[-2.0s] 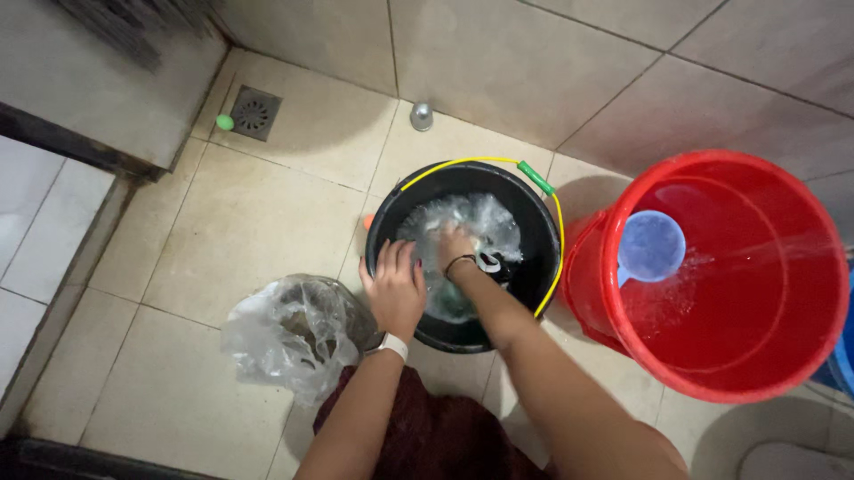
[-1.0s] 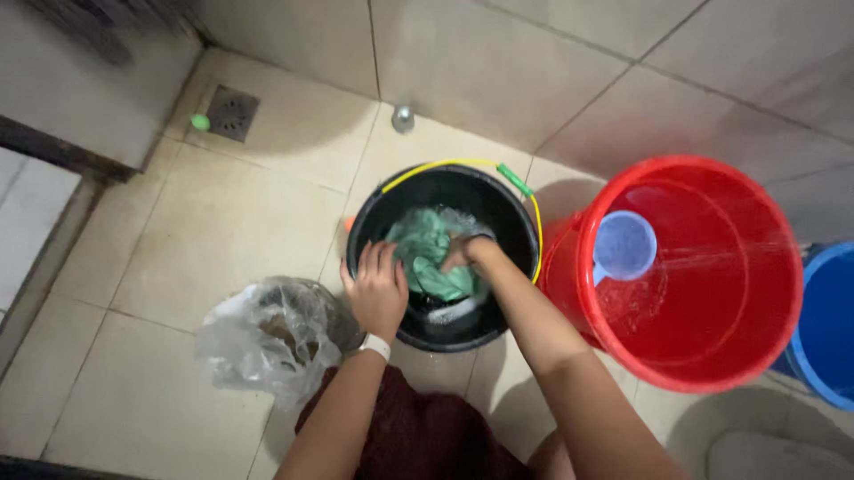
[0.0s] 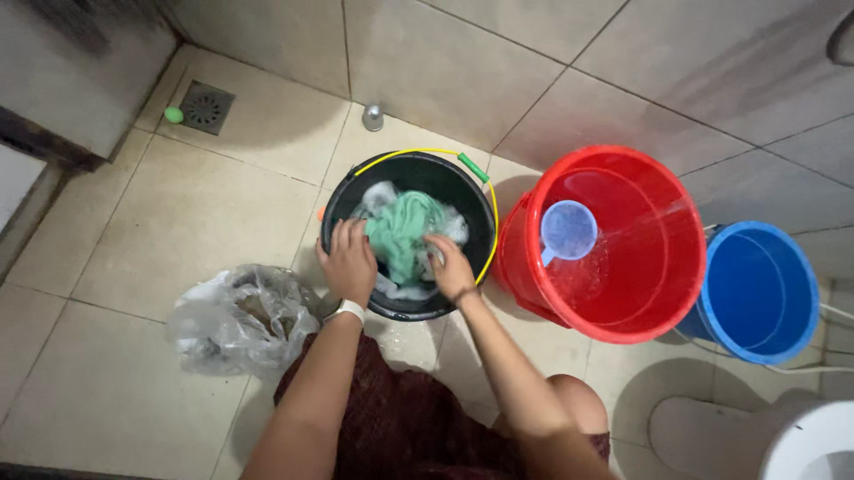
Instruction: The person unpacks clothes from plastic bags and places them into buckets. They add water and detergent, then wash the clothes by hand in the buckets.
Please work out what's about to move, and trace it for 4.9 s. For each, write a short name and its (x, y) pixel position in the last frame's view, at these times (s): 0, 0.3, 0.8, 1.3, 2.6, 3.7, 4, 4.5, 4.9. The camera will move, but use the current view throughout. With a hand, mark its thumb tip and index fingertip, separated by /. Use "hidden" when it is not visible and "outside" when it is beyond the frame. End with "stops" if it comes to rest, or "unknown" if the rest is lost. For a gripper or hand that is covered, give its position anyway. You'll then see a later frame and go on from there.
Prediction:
black bucket with yellow handle: (408, 236) (413, 236) (415, 200) (415, 173) stops
green and white clothes: (407, 235) (414, 186) stops
clear plastic bag: (244, 321) (244, 321) (244, 321) (244, 321) (244, 321) (237, 266) (326, 254) (474, 346) (484, 357)
blue bucket: (754, 293) (754, 293) (754, 293) (754, 293) (745, 313) (757, 303) (750, 309) stops
olive, black and white clothes bundle: (263, 311) (263, 311) (263, 311) hidden hidden (272, 269) (379, 267) (474, 352) (488, 379)
left hand: (367, 238)/(363, 221) (349, 248)/(331, 217) (349, 227)/(324, 210) (340, 182)/(313, 154) (435, 327)/(417, 295) (139, 274)/(158, 280) (226, 259)/(233, 257) (476, 291)/(480, 266) (549, 378)/(566, 362)
right hand: (432, 256)/(427, 238) (457, 298)/(490, 282) (458, 245)/(478, 240) (566, 363)/(551, 339) (677, 331)/(681, 331) (758, 346)/(744, 332) (713, 349)/(729, 358) (457, 408)/(444, 396) (454, 355)/(455, 331)

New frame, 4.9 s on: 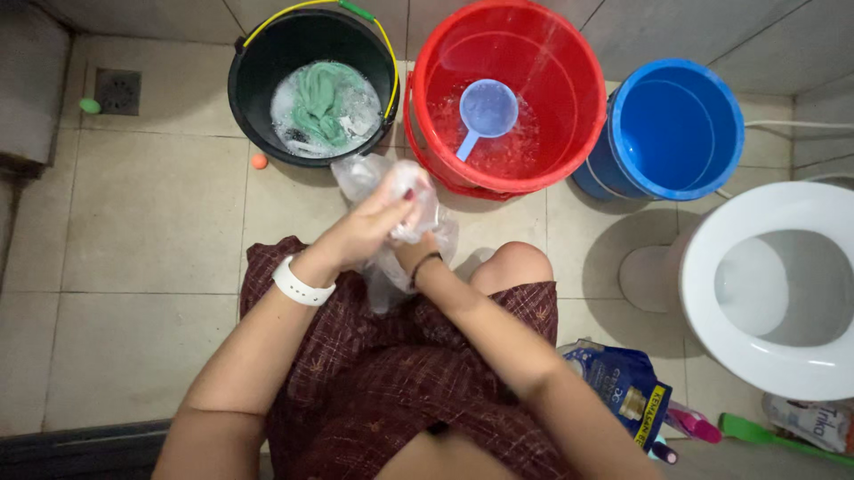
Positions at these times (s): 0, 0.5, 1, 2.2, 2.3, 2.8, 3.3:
clear plastic bag: (398, 227) (391, 249) (409, 224) (415, 220) (380, 227) (408, 276) (399, 308)
olive, black and white clothes bundle: (387, 235) (398, 254) hidden (764, 246) (794, 258) (760, 150) outside
left hand: (410, 202)/(423, 185) (358, 186)/(379, 170) (417, 215)/(437, 207) (229, 43)/(275, 81) (223, 64)/(272, 96) (319, 174)/(355, 191) (310, 208)/(344, 227)
right hand: (390, 243)/(389, 224) (433, 286)/(412, 288) (383, 197)/(364, 198) outside outside outside outside

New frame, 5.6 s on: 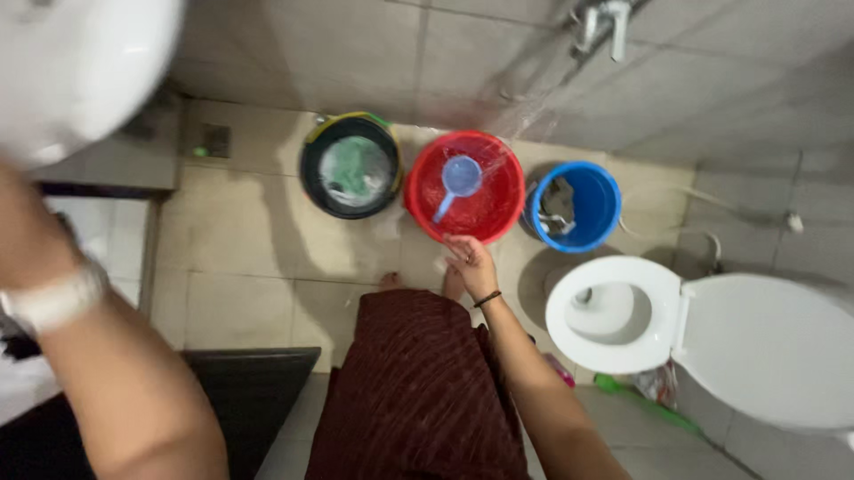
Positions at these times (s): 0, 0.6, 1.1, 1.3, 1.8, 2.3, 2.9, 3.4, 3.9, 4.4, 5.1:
light blue water dipper: (462, 176) (462, 176) (462, 176) (462, 176) (452, 178) (524, 195) (704, 213) (687, 207) (480, 187) (475, 188) (726, 186)
left hand: (100, 252)/outside (335, 325)/(350, 322) (456, 288)/(457, 287) (437, 232)/(436, 232) (432, 197)/(424, 169) (446, 186)/(450, 183) (591, 231)/(596, 229) (512, 208)/(516, 211) (402, 195)/(405, 193) (415, 210)/(417, 209) (601, 180)/(600, 184)
right hand: (454, 260)/(447, 241) (481, 377)/(472, 372) (459, 243)/(454, 239) (453, 199)/(449, 205) (455, 197)/(464, 198) (526, 236)/(527, 238) (663, 252)/(684, 254) (646, 247)/(666, 243) (472, 209)/(475, 202) (474, 220)/(473, 227) (684, 233)/(698, 225)

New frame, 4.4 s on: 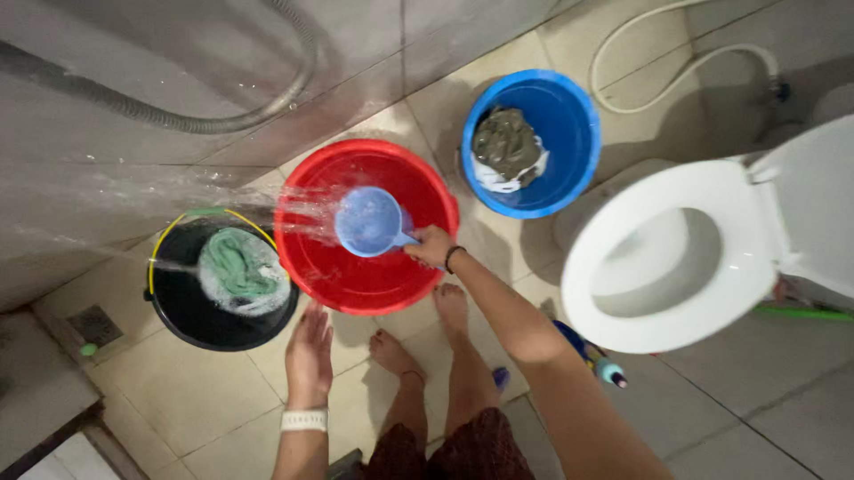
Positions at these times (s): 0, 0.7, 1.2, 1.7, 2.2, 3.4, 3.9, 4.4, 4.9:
light blue water dipper: (370, 221) (692, 50) (790, 37) (491, 160) (382, 226) (737, 77) (808, 79) (378, 215) (368, 237)
left hand: (302, 317)/(313, 302) (528, 104)/(532, 109) (603, 97)/(601, 97) (465, 227)/(465, 220) (314, 286)/(322, 298) (569, 131)/(575, 132) (622, 113)/(630, 113) (404, 280)/(404, 270) (344, 338)/(346, 326)
right hand: (407, 248)/(412, 255) (728, 165)/(751, 127) (799, 164)/(847, 115) (517, 255)/(526, 216) (385, 242)/(388, 238) (796, 186)/(828, 150) (847, 201)/outside (448, 275)/(438, 245) (382, 257)/(381, 241)

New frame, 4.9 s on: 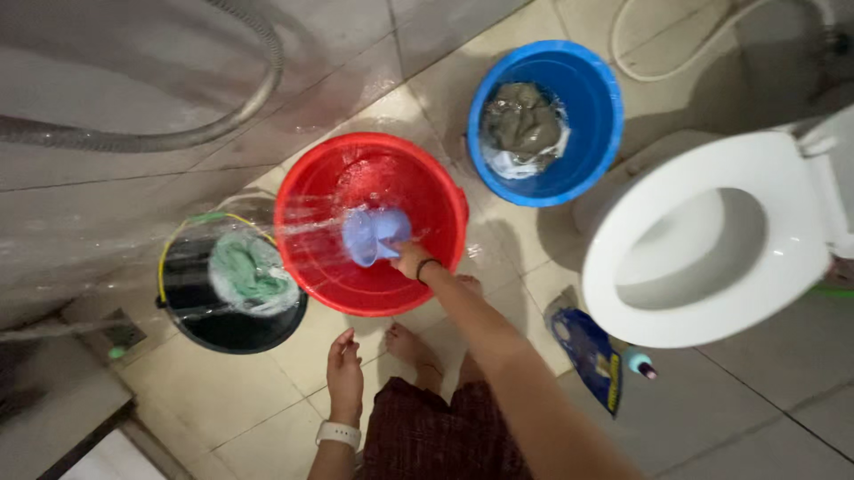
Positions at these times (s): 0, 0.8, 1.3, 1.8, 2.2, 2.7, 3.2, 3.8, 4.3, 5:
light blue water dipper: (375, 235) (651, 114) (680, 67) (389, 249) (368, 197) stops
blue detergent pouch: (588, 353) (588, 353) (588, 353) (588, 353) (588, 353) (572, 351) (557, 383) (637, 306) (674, 210) (665, 183)
left hand: (352, 346)/(353, 333) (562, 143)/(572, 134) (611, 103)/(609, 98) (356, 303)/(361, 294) (366, 340)/(375, 330) (465, 340)/(471, 330) (552, 367)/(544, 327) (583, 253)/(586, 254) (607, 235)/(624, 256) (609, 219)/(645, 252)
right hand: (388, 258)/(386, 241) (746, 276)/(771, 221) (823, 244)/(833, 196) (433, 342)/(429, 305) (580, 378)/(588, 367) (591, 377)/(589, 374) (635, 438)/(635, 435) (739, 373)/(741, 373) (816, 171)/(818, 177) (777, 102)/(784, 96)

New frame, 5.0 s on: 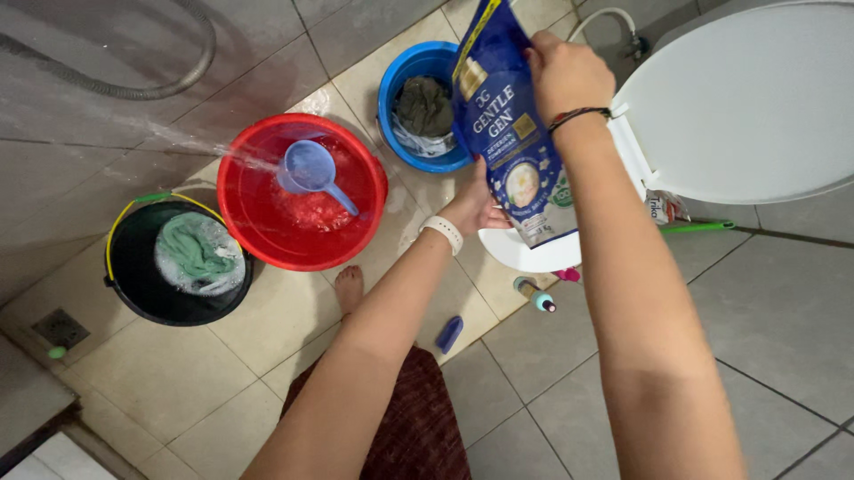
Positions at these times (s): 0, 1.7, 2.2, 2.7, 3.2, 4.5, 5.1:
blue detergent pouch: (514, 127) (560, 110) (577, 126) (570, 132) (519, 198) (506, 284) hidden
left hand: (479, 155)/(512, 182) (517, 127)/(564, 155) (526, 134)/(556, 160) (518, 136)/(539, 159) (472, 185)/(470, 170) (414, 160)/(418, 151) (420, 131)/(402, 124)

